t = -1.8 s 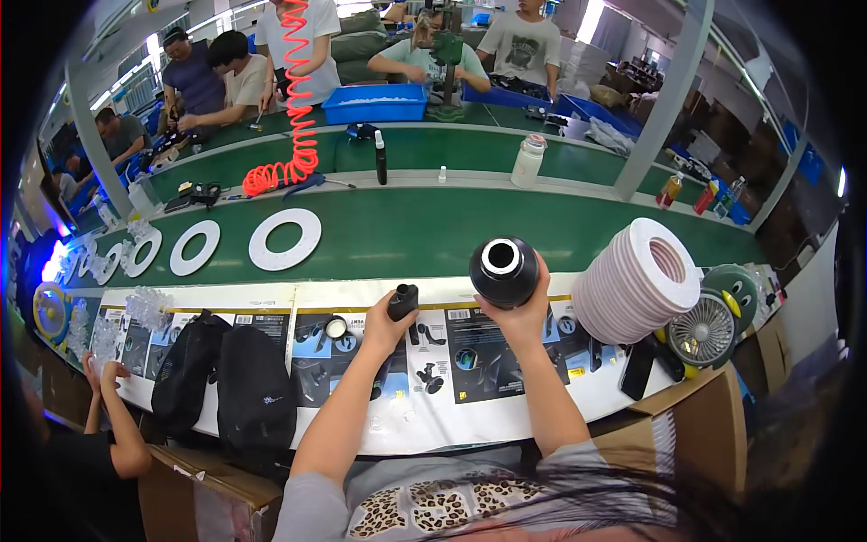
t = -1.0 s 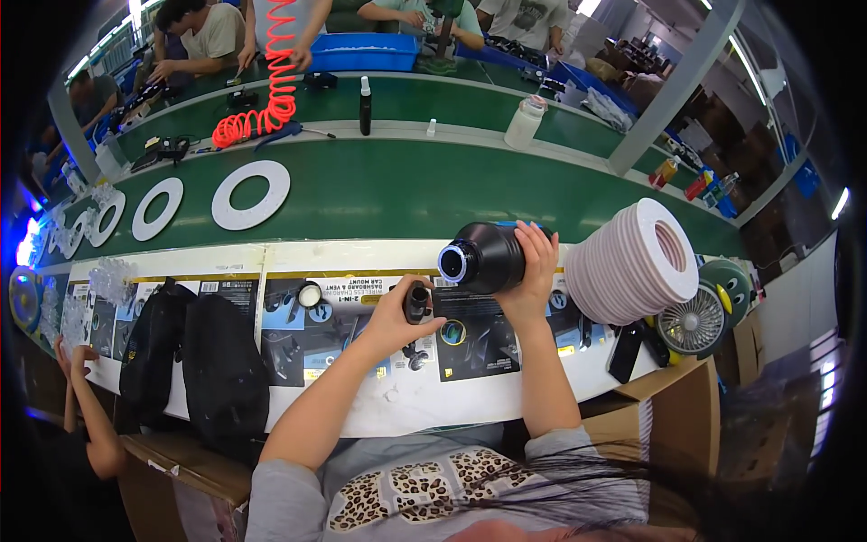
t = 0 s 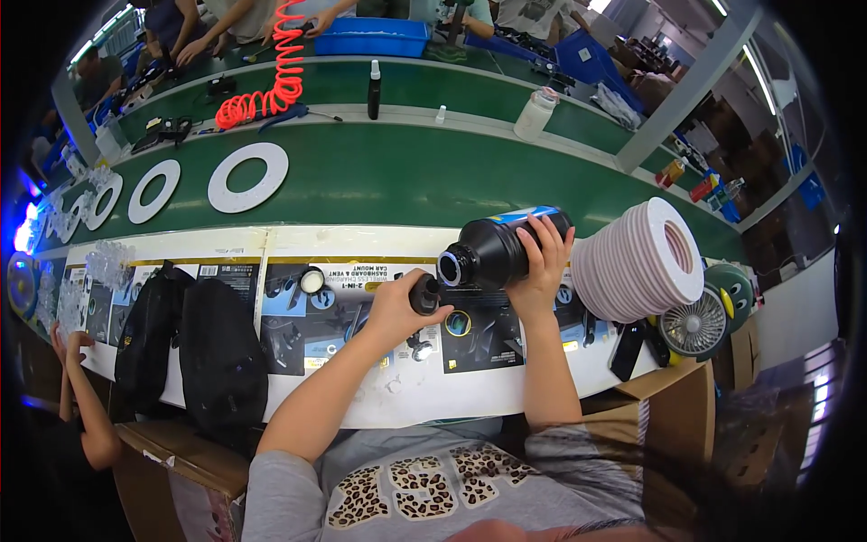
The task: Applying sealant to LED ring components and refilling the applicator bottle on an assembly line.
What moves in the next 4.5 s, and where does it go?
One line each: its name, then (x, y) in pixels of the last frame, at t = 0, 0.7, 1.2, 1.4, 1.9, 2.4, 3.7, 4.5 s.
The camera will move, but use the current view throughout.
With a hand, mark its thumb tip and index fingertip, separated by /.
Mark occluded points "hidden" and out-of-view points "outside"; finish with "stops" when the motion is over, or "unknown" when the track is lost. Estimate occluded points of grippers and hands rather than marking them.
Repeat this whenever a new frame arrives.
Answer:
left hand: (451, 311)/(429, 293) (445, 312)/(428, 275) (435, 322)/(428, 275) (443, 319)/(429, 274) (438, 298)/(430, 275) (454, 308)/(441, 296) stops

